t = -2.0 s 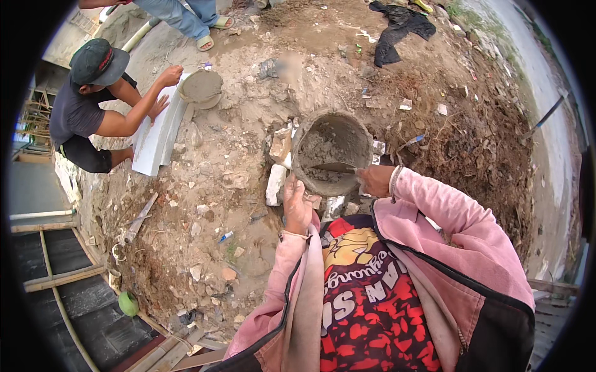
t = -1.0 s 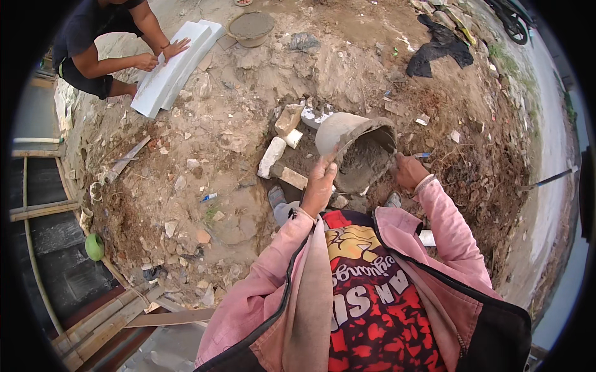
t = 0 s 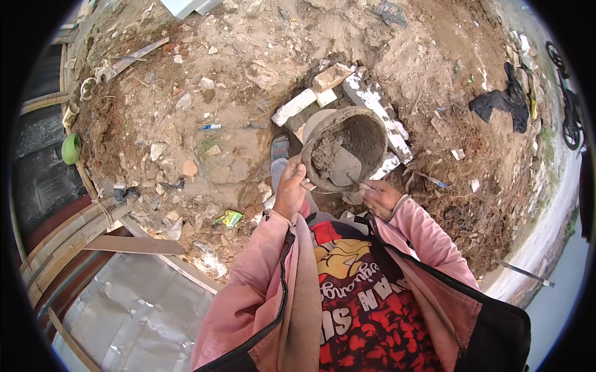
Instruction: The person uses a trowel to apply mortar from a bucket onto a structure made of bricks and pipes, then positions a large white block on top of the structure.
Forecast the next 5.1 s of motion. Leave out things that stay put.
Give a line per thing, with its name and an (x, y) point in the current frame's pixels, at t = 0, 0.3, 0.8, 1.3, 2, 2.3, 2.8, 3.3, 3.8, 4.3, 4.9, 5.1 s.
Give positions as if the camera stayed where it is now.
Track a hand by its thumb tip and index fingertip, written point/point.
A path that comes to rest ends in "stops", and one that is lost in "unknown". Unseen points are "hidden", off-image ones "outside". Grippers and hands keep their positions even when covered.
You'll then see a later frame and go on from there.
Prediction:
gray mortar bucket: (343, 149) (275, 146) (260, 152) (362, 144) (416, 173) (428, 182) (440, 185) (447, 182) (443, 194) (391, 169) (268, 156) (262, 156)
trowel with wooden handle: (348, 171) (312, 147) (296, 123) (366, 119) (376, 155) (379, 163) (396, 160) (416, 147) (411, 180) (362, 177) (299, 113) (309, 111)
left hand: (302, 163)/(308, 152) (259, 176)/(259, 168) (250, 182)/(249, 175) (312, 156)/(314, 141) (327, 149)/(332, 136) (338, 149)/(345, 136) (352, 154)/(357, 142) (365, 159)/(369, 145) (375, 180)/(385, 167) (318, 167)/(326, 157) (253, 188)/(252, 180) (251, 187)/(250, 180)
right hand: (362, 193)/(356, 191) (325, 157)/(318, 164) (312, 129)/(305, 140) (374, 153)/(380, 143) (388, 191)/(395, 176) (389, 201)/(392, 190) (399, 198)/(404, 188) (410, 185)/(417, 177) (414, 198)/(409, 194) (378, 196)/(366, 195) (300, 110)/(298, 116) (309, 115)/(309, 121)

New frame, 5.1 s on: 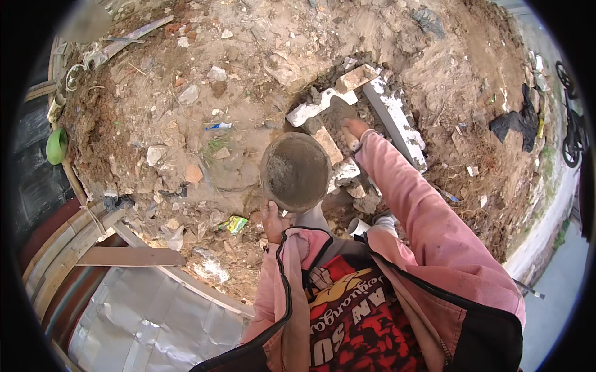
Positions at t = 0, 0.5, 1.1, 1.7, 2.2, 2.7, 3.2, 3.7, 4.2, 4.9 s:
gray mortar bucket: (295, 172) (431, 191) (466, 230) (395, 195) (275, 158) (156, 35) outside outside hidden hidden
trowel with wooden handle: (341, 116) (408, 147) (442, 162) (395, 190) (332, 75) (389, 135) (378, 132) (402, 70) outside outside
left hand: (273, 201)/(270, 192) (347, 183)/(348, 167) (392, 196)/(397, 176) (337, 190)/(340, 175) (262, 188)/(259, 179) (172, 80)/(173, 73) (128, 16)/(130, 19) (223, 3)/outside outside outside
right hand: (340, 121)/(339, 127) (413, 187)/(416, 175) (438, 200)/(444, 186) (418, 223)/(403, 215) (331, 104)/(341, 94) (385, 163)/(394, 156) (368, 161)/(375, 157) (389, 104)/(397, 99) outside outside

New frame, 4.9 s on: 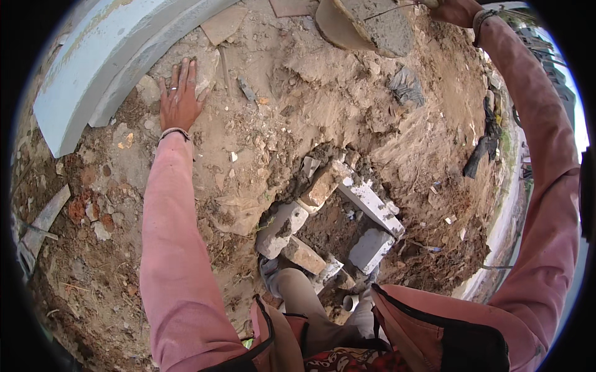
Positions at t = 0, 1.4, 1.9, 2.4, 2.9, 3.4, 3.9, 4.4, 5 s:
trowel with wooden handle: (377, 13) (325, 241) (360, 247) (345, 240) (338, 246) (363, 259) (367, 169) (361, 168) (362, 187)
tan mortar bucket with wire handle: (365, 25) (339, 230) (340, 232) (334, 230) (338, 231) stops
left hand: (204, 88)/(192, 61) (257, 151)/(239, 118) (325, 246)/(313, 234) (318, 234)/(311, 230) (322, 234)/(313, 223) (322, 226)/(310, 217) (327, 295)/(323, 289) (330, 295)/(326, 290) (332, 289)/(328, 285)
right hand: (436, 13)/(434, 4) (351, 253)/(350, 248) (374, 264)/(378, 256) (346, 252)/(348, 253) (343, 254)/(343, 251) (374, 268)/(371, 265) (379, 186)/(379, 177) (361, 191)/(364, 183) (368, 213)/(371, 202)

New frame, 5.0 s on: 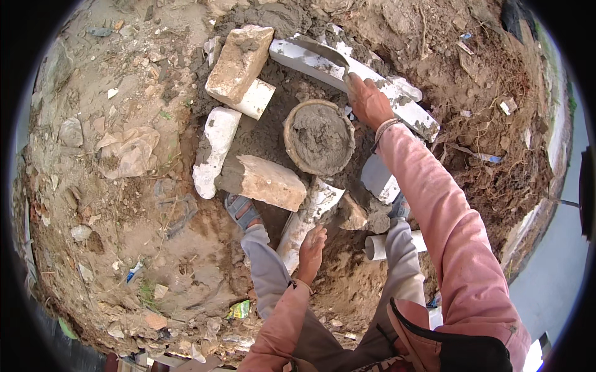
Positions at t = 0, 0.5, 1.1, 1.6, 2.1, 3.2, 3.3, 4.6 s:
trowel with wooden handle: (326, 54) (328, 37) (356, 140) (343, 127) (332, 159) (376, 69) (368, 72) (344, 138)
tan mortar bucket with wire handle: (319, 138) (319, 138) (319, 138) (319, 139) (324, 137) (342, 135) (342, 135) (329, 140)
left hand: (321, 233)/(321, 226) (321, 237)/(320, 230) (290, 173)/(281, 162) (290, 140)/(281, 137) (288, 136)/(283, 137) (283, 62)/(290, 70) (281, 65)/(289, 72) (305, 134)/(298, 131)
right hand: (354, 95)/(354, 77) (351, 76)/(353, 64) (381, 176)/(380, 162) (362, 164)/(365, 153) (341, 174)/(338, 168) (384, 117)/(387, 104) (376, 118)/(379, 107) (348, 161)/(347, 153)

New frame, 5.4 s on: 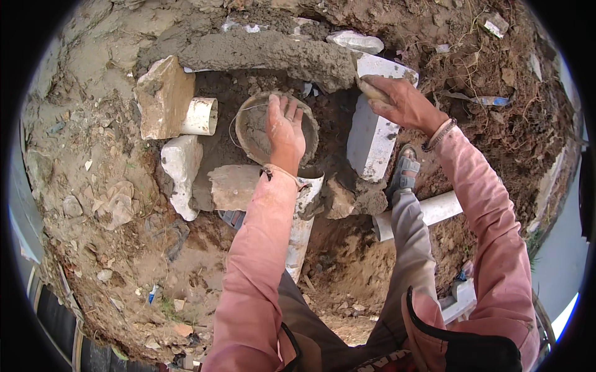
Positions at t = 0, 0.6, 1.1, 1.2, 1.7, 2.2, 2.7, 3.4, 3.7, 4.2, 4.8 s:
trowel with wooden handle: (359, 80) (370, 80) (367, 84) (386, 87) (214, 76) (396, 83) (302, 138) (314, 152) (399, 106) (392, 89) (373, 94)
left hand: (270, 97)/(277, 96) (273, 69)/(291, 71) (267, 70)/(290, 68) (265, 71)/(288, 69) (316, 176)/(325, 169) (264, 172)/(258, 164) (255, 141)/(248, 137) (237, 150)/(229, 144) (330, 122)/(316, 109) (373, 99)/(360, 80) (347, 135)/(340, 122)
right hand: (376, 105)/(365, 81) (386, 127)/(382, 122) (378, 125)/(381, 123) (390, 134)/(393, 125) (251, 93)/(253, 87) (433, 103)/(423, 94) (324, 157)/(322, 142) (330, 165)/(328, 164) (423, 142)/(416, 120) (423, 137)/(426, 116) (392, 130)/(387, 135)

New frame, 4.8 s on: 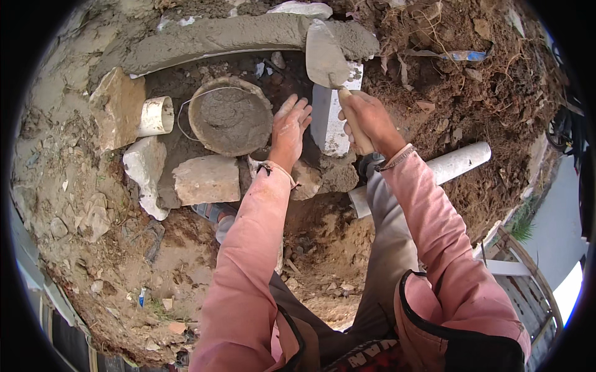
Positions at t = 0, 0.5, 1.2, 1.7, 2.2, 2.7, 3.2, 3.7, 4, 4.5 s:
trowel with wooden handle: (328, 61) (273, 117) (253, 134) stops
left hand: (304, 109)/(298, 97) (234, 203)/(233, 195) (59, 229)/(52, 237) (58, 224)/(54, 231) (59, 224)/(55, 232) (59, 225)/(55, 232) (62, 223)/(56, 233) (62, 224)/(57, 233) (52, 234)/(56, 228) (59, 223)/(51, 235)
right hand: (352, 98)/(348, 104) (300, 138)/(301, 129) unknown

